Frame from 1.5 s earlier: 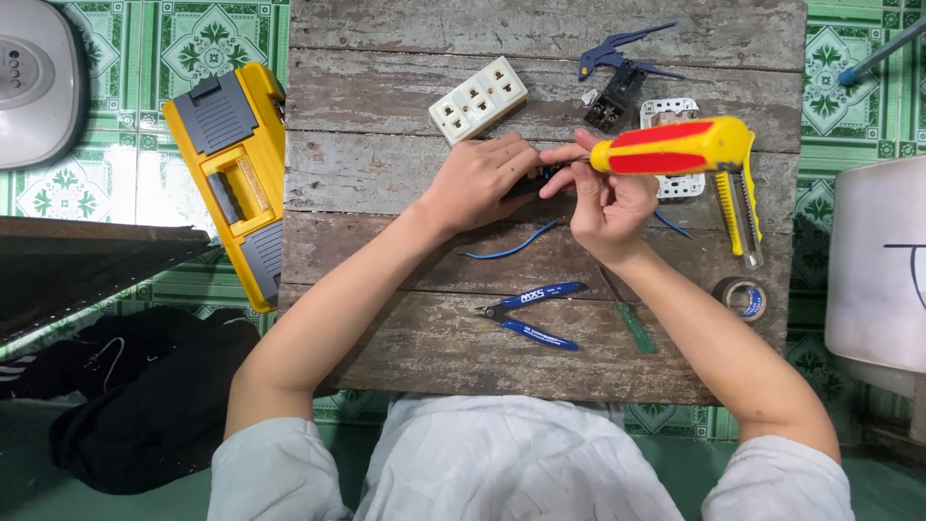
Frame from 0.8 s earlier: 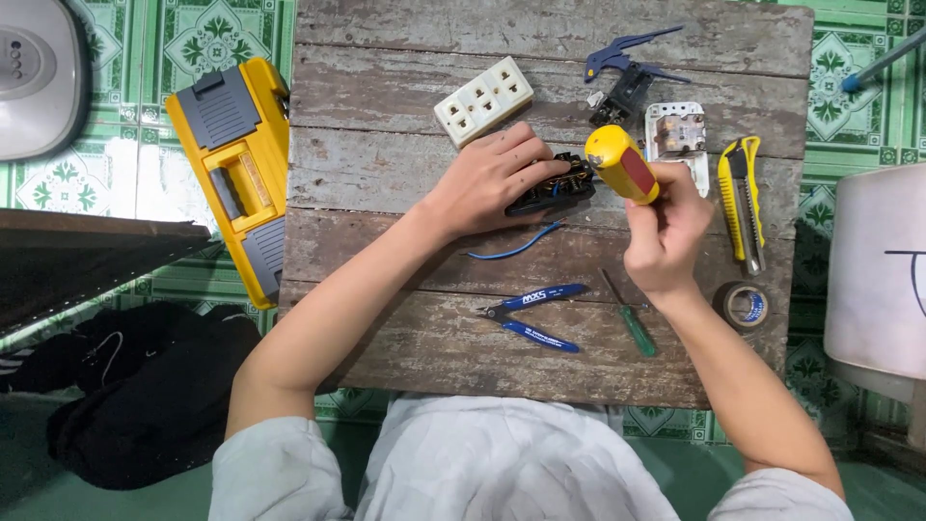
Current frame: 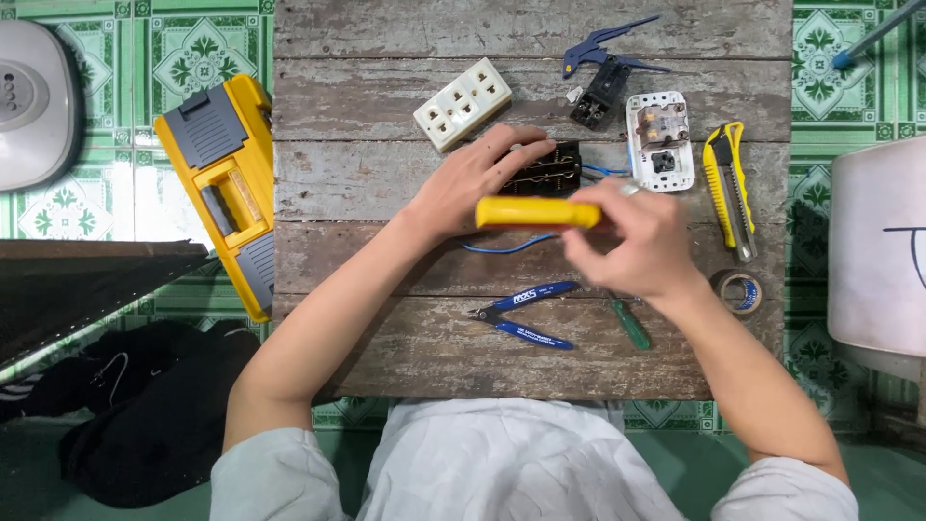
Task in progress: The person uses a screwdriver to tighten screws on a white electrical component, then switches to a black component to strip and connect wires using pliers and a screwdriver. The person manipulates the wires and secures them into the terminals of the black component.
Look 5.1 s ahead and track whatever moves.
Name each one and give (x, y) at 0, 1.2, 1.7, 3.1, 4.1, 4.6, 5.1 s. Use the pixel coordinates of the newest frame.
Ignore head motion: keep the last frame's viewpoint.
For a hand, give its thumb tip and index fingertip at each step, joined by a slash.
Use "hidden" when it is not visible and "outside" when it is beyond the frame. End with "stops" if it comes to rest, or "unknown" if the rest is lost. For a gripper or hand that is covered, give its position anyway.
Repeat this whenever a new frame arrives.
yellow and red screwdriver: (567, 214) (526, 270) stops
black socket component with blue wires: (540, 169) (545, 171) (545, 162) (533, 143) (533, 155) (541, 163) (542, 163)
blue-handled cutting pliers: (515, 313) (515, 313) (515, 313) (628, 208) (613, 198) (609, 201) (605, 202)
left hand: (541, 197)/(552, 144) (544, 192)/(553, 156) (546, 179)/(549, 144) (542, 170)/(507, 91) (533, 180)/(527, 91) (544, 198)/(541, 105) (550, 202)/(544, 111)
right hand: (567, 220)/(574, 200) (683, 134)/(671, 129) (583, 319)/(592, 295) (672, 248)/(618, 197) (590, 204)/(610, 171) stops

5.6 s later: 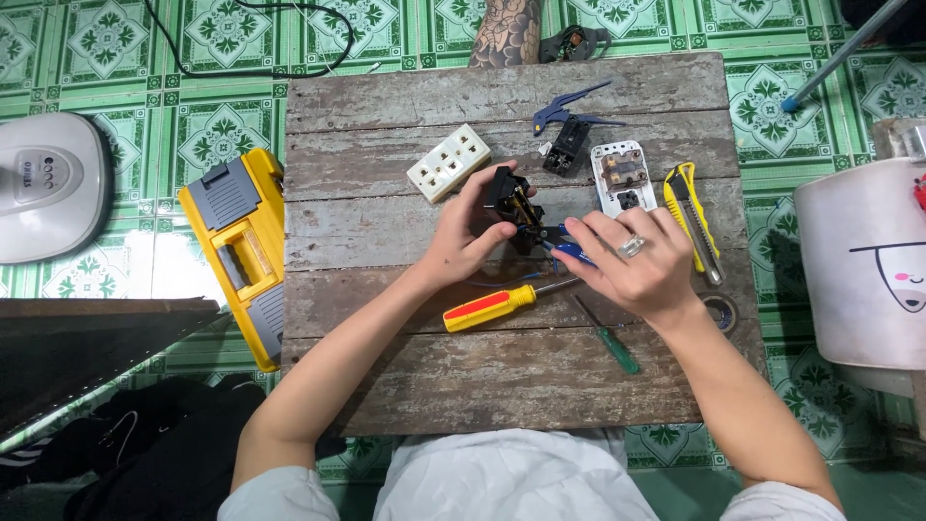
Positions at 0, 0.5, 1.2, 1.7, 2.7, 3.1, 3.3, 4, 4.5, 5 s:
blue-handled cutting pliers: (566, 242) (568, 242) (568, 242) (572, 239) (580, 239) (583, 239) (581, 242) (559, 277) (574, 258) (576, 259)
left hand: (517, 224)/(513, 159) (522, 226)/(511, 162) (517, 221)/(506, 158) (523, 228)/(507, 157) (508, 213)/(494, 153) (506, 212)/(488, 144) (506, 211)/(488, 143) (504, 214)/(479, 140) (506, 215)/(486, 145) (506, 214)/(487, 150)
right hand: (558, 249)/(572, 222) (558, 247)/(569, 219) (561, 249)/(571, 225) (560, 244)/(574, 219) (566, 253)/(575, 226) (569, 251)/(578, 223) (568, 261)/(569, 220) (558, 283)/(547, 259) (573, 258)/(560, 242) (574, 270)/(566, 242)

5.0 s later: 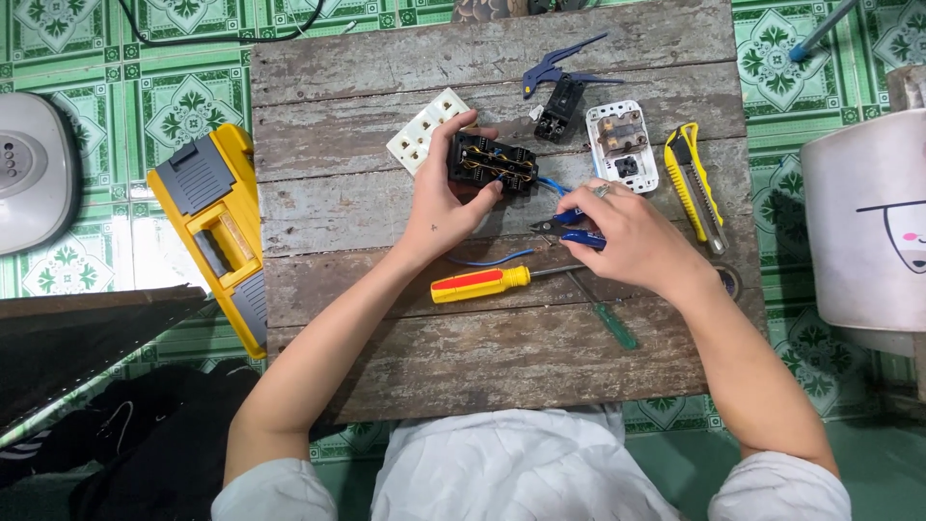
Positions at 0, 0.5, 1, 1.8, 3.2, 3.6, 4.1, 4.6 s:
black socket component with blue wires: (493, 164) (496, 165) (502, 169) (503, 169) (470, 136) stops
blue-handled cutting pliers: (572, 227) (559, 239) (563, 237) (583, 214) (554, 226) (545, 211) (554, 205) (554, 205)
left hand: (494, 182)/(471, 110) (495, 183)/(476, 111) (498, 185)/(491, 135) (503, 186)/(493, 135) (458, 150)/(426, 112) (456, 146)/(423, 109) stops
right hand: (569, 239)/(560, 210) (558, 226)/(553, 222) (560, 226)/(554, 217) (572, 217)/(571, 201) (544, 236)/(561, 204) (543, 230)/(559, 215) outside outside

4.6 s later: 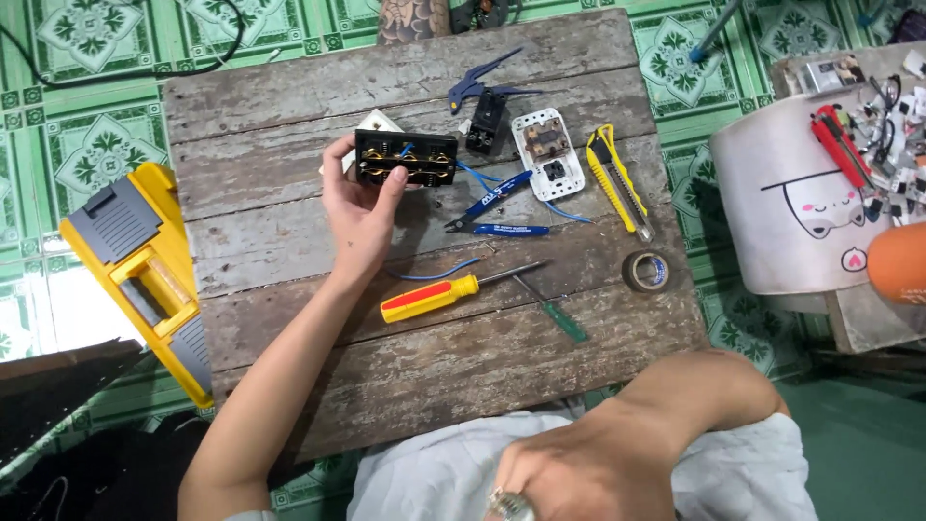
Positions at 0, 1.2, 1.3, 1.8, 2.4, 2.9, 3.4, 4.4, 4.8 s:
yellow and red screwdriver: (453, 291) (453, 291) (443, 294) (590, 206) (571, 164) (572, 167) (568, 163) (567, 163) (560, 159)
black socket component with blue wires: (405, 158) (406, 158) (404, 158) (408, 186) (436, 201) (440, 203) (436, 203) stops
left hand: (397, 168)/(360, 134) (401, 170)/(358, 131) (400, 173)/(357, 132) (396, 165)/(378, 116) (450, 218)/(436, 158) (453, 209)/(443, 151) (448, 207)/(438, 150) (447, 208)/(437, 150) (441, 202)/(429, 148)
right hand: outside (433, 324)/(430, 293) (434, 335)/(429, 286) (556, 252)/(550, 205) (549, 165)/(574, 145) (545, 170)/(581, 151) (544, 172)/(557, 144) (586, 151)/(564, 135) (566, 152)/(575, 117)

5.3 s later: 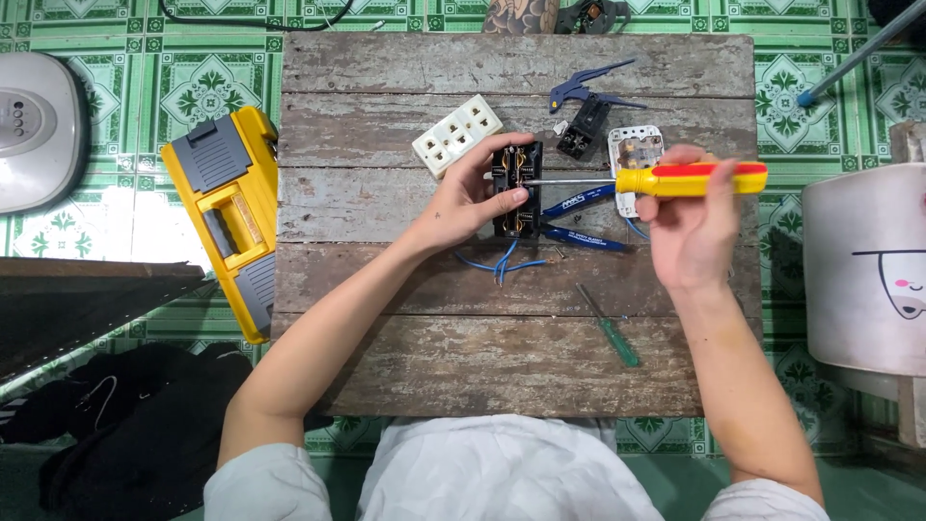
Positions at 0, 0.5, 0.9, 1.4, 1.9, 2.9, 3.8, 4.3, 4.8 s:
yellow and red screwdriver: (655, 181) (648, 184) (622, 215) (620, 209) (619, 208) (608, 208) (615, 222) (606, 226) (597, 241)
left hand: (528, 193)/(530, 132) (524, 200)/(529, 136) (518, 200)/(523, 135) (520, 194)/(520, 131) (519, 191)/(522, 128) (523, 193)/(528, 128) (531, 204)/(539, 138) (531, 207)/(539, 143) (535, 209)/(545, 146)
right hand: (738, 164)/(693, 152) (684, 188)/(683, 180) (625, 236)/(622, 204) (633, 218)/(619, 193) (620, 219)/(614, 183) (597, 210)/(590, 191) (576, 214)/(576, 202) (578, 213)/(577, 213) (567, 226)/(569, 225)

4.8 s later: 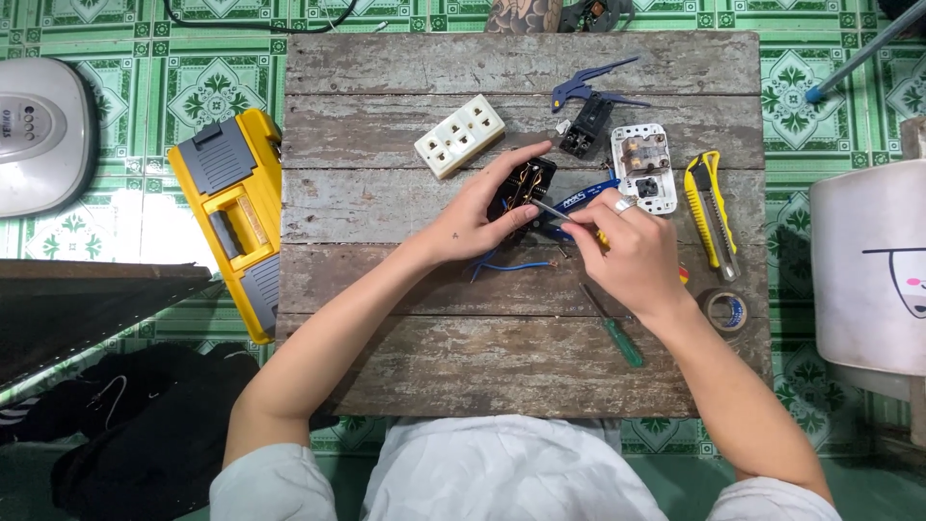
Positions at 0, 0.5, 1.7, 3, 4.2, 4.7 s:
yellow and red screwdriver: (603, 239) (611, 235) (615, 240) (612, 247) (605, 267) (605, 267)
black socket component with blue wires: (521, 195) (525, 195) (524, 197) (509, 188) (513, 172) (516, 174)
blue-handled cutting pliers: (569, 219) (569, 219) (569, 219) (569, 219) (569, 228) (598, 223)
left hand: (539, 207)/(549, 143) (541, 208)/(553, 146) (542, 223)/(551, 151) (525, 200)/(529, 137) (526, 203)/(513, 128) (522, 196)/(516, 133)
right hand: (573, 224)/(575, 223) (576, 218)/(574, 218) (572, 220)/(567, 215) (567, 225)/(566, 218) (572, 249)/(564, 207) (603, 247)/(589, 212)

